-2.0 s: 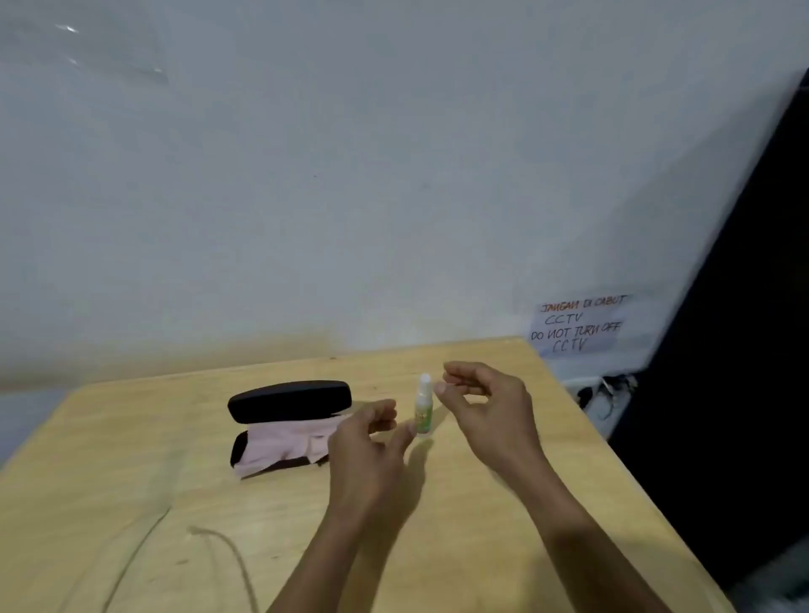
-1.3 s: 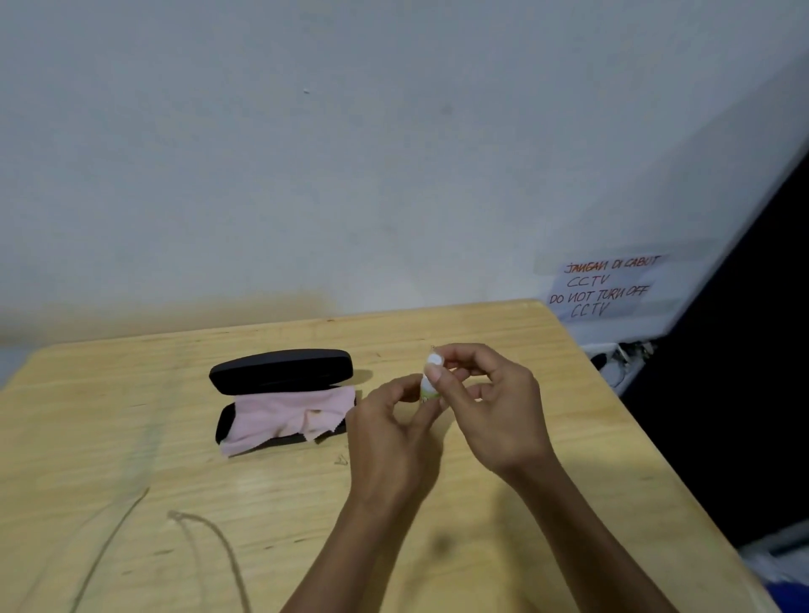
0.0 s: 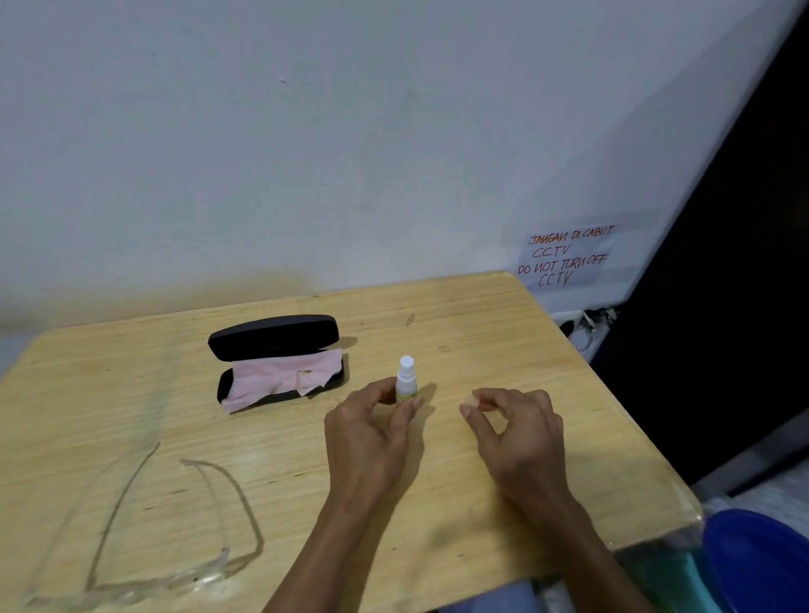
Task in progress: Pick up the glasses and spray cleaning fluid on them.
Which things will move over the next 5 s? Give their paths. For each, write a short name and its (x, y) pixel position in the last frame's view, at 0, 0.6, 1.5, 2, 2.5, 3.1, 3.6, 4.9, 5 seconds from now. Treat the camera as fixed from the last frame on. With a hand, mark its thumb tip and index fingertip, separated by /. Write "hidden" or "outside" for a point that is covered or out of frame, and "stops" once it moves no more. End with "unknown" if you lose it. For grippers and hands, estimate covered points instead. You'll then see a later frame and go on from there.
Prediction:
small spray bottle with green label: (406, 386) (408, 381) (327, 506) (305, 554) (304, 519) (260, 424) (278, 412) (224, 478) (237, 466)
clear-framed glasses: (130, 566) (130, 566) (130, 566) (139, 577) (108, 498) (165, 420) (177, 382) (115, 353) (118, 353)
left hand: (416, 396)/(409, 381) (415, 394)/(418, 392) (120, 577)/(119, 540) (135, 596)/(132, 588) (106, 502)/(113, 491) (150, 426)/(165, 418) (172, 381)/(173, 388) (118, 336)/(102, 365) (121, 339)/(110, 364)
right hand: (465, 405)/(473, 391) (398, 385)/(413, 349) (342, 466)/(345, 436) (318, 500)/(311, 476) (311, 436)/(276, 416) (224, 402)/(220, 329) (269, 343)/(253, 317) (189, 438)/(158, 394) (202, 433)/(185, 392)

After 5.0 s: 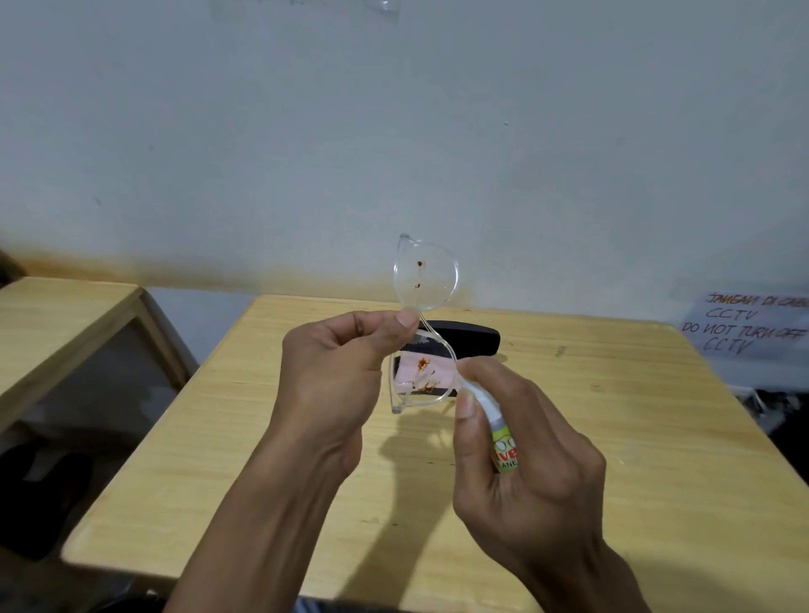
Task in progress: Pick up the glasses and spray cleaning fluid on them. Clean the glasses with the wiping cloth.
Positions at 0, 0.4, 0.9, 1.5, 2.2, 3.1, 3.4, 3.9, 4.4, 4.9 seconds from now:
small spray bottle with green label: (497, 431) (503, 439) (500, 439) (508, 416) (524, 374) (574, 383) (593, 378) (588, 385) stops
clear-framed glasses: (420, 322) (427, 328) (433, 330) (409, 331) (415, 351) (416, 358) (423, 379) (416, 387) (372, 377) (361, 369)
left hand: (419, 313)/(412, 329) (421, 325)/(418, 332) (426, 323)/(423, 334) (397, 337)/(398, 340) (403, 365)/(407, 362) (402, 368)/(406, 369) (412, 385)/(415, 388) (412, 389)/(410, 390) (369, 380)/(370, 381) (351, 376)/(357, 375)
right hand: (477, 397)/(464, 363) (476, 406)/(474, 363) (475, 406)/(466, 372) (483, 366)/(471, 350) (515, 321)/(494, 297) (573, 346)/(578, 317) (592, 357)/(607, 336) (582, 371)/(601, 351) (471, 372)/(479, 357) (484, 361)/(496, 360)

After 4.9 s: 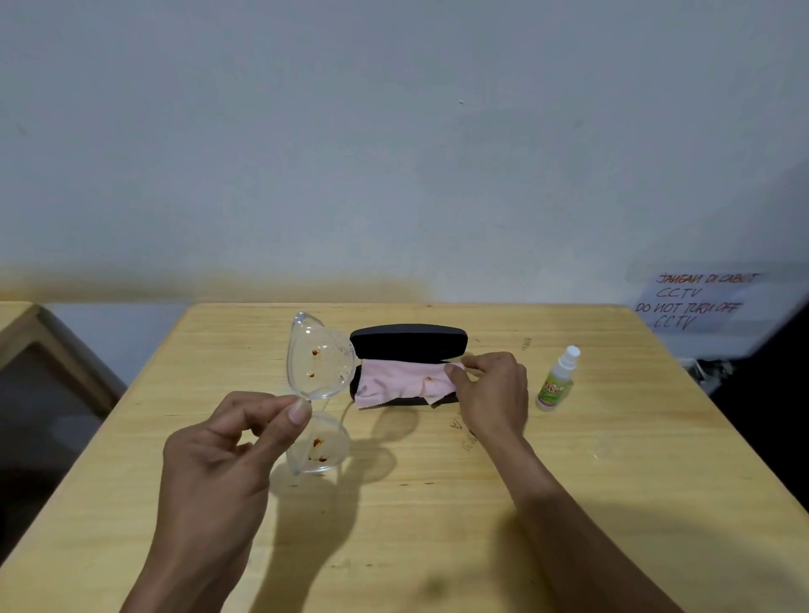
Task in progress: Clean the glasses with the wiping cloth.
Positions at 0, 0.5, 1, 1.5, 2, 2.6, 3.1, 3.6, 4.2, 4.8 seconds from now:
clear-framed glasses: (315, 403) (339, 407) (393, 418) (389, 432) (401, 420) (405, 420) (406, 418) (407, 427) (392, 421) (397, 417)
pink wiping cloth: (406, 383) (432, 391) (434, 434) (419, 427) (463, 444) (474, 443) (492, 453) (457, 445) (452, 458) (464, 470)
left hand: (304, 412)/(311, 411) (336, 411)/(335, 409) (391, 409)/(389, 427) (378, 426)/(384, 448) (400, 408)/(401, 426) (409, 414)/(403, 430) (406, 409)/(404, 425) (406, 413)/(405, 434) (386, 405)/(389, 420) (396, 395)/(393, 405)
right hand: (452, 362)/(463, 360) (452, 342)/(463, 361) (407, 362)/(398, 373) (416, 374)/(416, 348) (424, 363)/(415, 345) (422, 376)/(440, 340) (423, 375)/(442, 337) (414, 366)/(417, 347) (415, 388)/(417, 371) (422, 359)/(439, 355)

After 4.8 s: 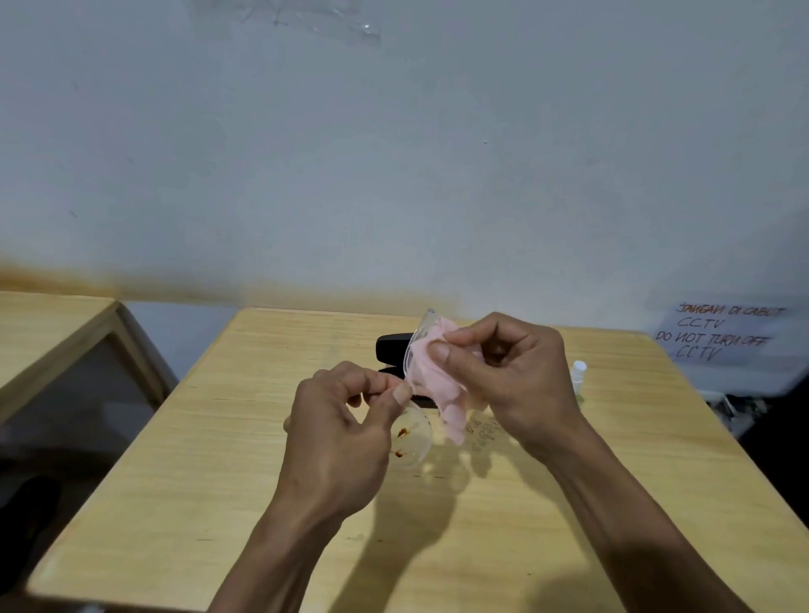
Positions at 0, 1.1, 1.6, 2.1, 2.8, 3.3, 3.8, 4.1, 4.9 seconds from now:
clear-framed glasses: (411, 396) (411, 386) (420, 381) (423, 379) (425, 381) (421, 382) (432, 376) (429, 380) (386, 326)
pink wiping cloth: (440, 374) (438, 351) (447, 354) (440, 345) (443, 345) (436, 339) (445, 348) (452, 333) (459, 333)
left hand: (411, 377)/(408, 386) (411, 367)/(413, 367) (422, 363)/(427, 363) (424, 358)/(431, 362) (432, 361)/(439, 367) (422, 363)/(421, 365) (427, 366)/(420, 386) (424, 366)/(424, 366) (373, 320)/(377, 331)
right hand: (435, 350)/(448, 347) (417, 357)/(432, 339) (440, 341)/(462, 338) (438, 337)/(442, 325) (440, 333)/(445, 322) (442, 316)/(455, 312) (439, 360)/(458, 359) (457, 315)/(471, 321) (447, 346)/(472, 352)

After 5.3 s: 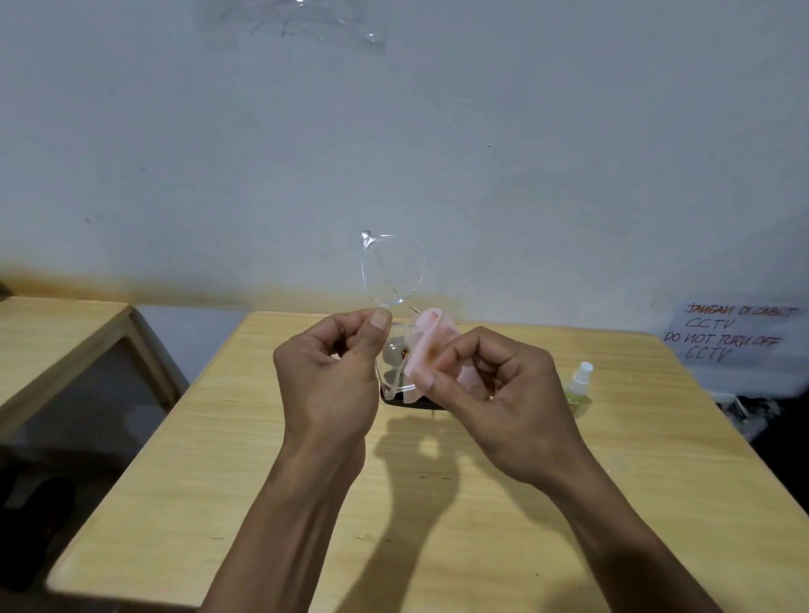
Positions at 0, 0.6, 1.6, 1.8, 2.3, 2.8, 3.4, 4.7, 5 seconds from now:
clear-framed glasses: (394, 316) (400, 320) (400, 314) (400, 313) (406, 309) (422, 319) (418, 314) (412, 305) (406, 301)
pink wiping cloth: (437, 350) (428, 363) (420, 363) (412, 365) (423, 361) (436, 367) (444, 362) (443, 355) (426, 359)
left hand: (386, 312)/(389, 319) (393, 315)/(397, 330) (393, 310)/(399, 329) (388, 314)/(391, 330) (397, 313)/(403, 333) (417, 322)/(424, 344) (414, 313)/(418, 331) (403, 302)/(405, 316) (399, 299)/(397, 314)
right hand: (419, 374)/(438, 381) (415, 352)/(420, 345) (419, 349)/(414, 340) (398, 360)/(403, 345) (400, 358)/(404, 355) (413, 354)/(426, 360) (428, 339)/(451, 340) (427, 337)/(438, 332) (420, 352)/(423, 331)

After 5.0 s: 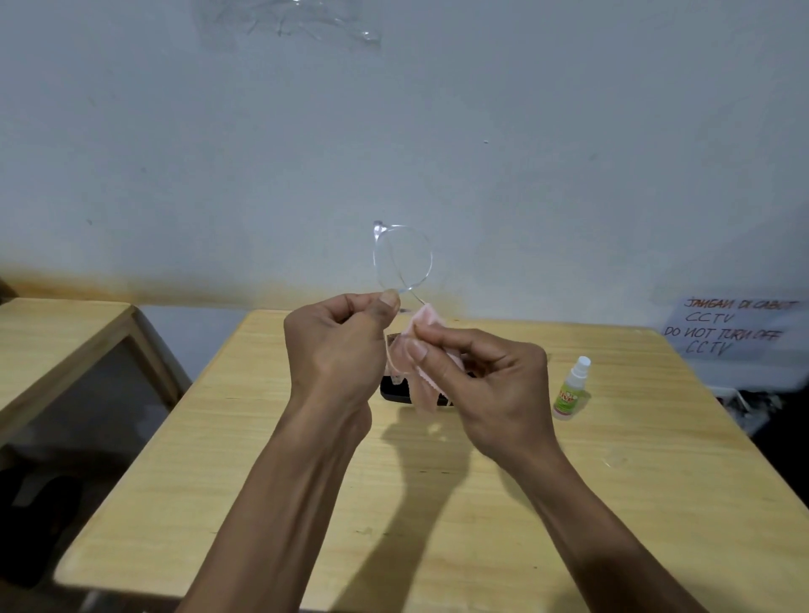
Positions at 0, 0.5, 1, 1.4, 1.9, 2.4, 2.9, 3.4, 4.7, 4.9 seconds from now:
pink wiping cloth: (422, 354) (427, 357) (420, 346) (423, 342) (433, 346) (430, 348) (430, 349) (425, 358) (439, 348) (442, 345)
right hand: (416, 346)/(419, 326) (415, 358)/(418, 345) (419, 345)/(418, 323) (421, 335)/(419, 311) (418, 341)/(422, 315) (415, 339)/(421, 318) (414, 349)/(416, 315) (408, 351)/(411, 335) (429, 329)/(440, 319) (435, 321)/(446, 309)

